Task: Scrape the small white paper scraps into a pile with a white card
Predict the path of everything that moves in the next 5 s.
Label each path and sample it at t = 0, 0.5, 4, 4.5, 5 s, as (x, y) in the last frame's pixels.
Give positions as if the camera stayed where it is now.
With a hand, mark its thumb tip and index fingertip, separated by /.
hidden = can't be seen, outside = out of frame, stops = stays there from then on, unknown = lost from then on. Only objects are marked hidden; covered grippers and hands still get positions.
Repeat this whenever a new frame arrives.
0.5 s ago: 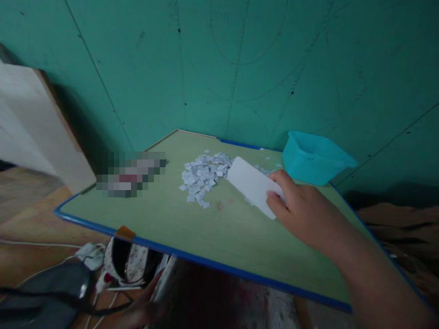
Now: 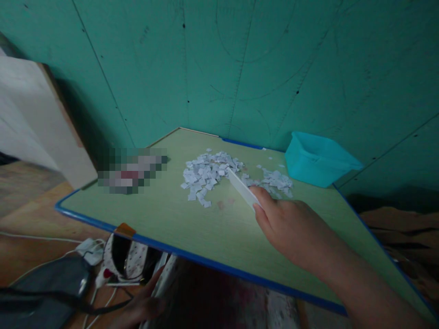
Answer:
white card: (244, 189) (248, 208) (269, 183) (272, 185) (253, 179)
small cluster of white paper scraps: (276, 183) (276, 183) (257, 203) (260, 206) (261, 205)
left hand: (157, 301)/(166, 279) (149, 283)/(138, 279) unknown
right hand: (265, 208)/(253, 193) (276, 219)/(262, 205) (281, 168)/(280, 170) (284, 167)/(283, 170) (270, 174)/(266, 171)

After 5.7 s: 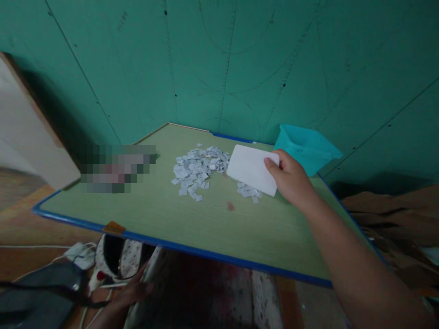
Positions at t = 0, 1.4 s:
white card: (253, 169) (250, 187)
small cluster of white paper scraps: (250, 191) (245, 206)
right hand: (266, 159)/(265, 160) (267, 186)/(265, 186)

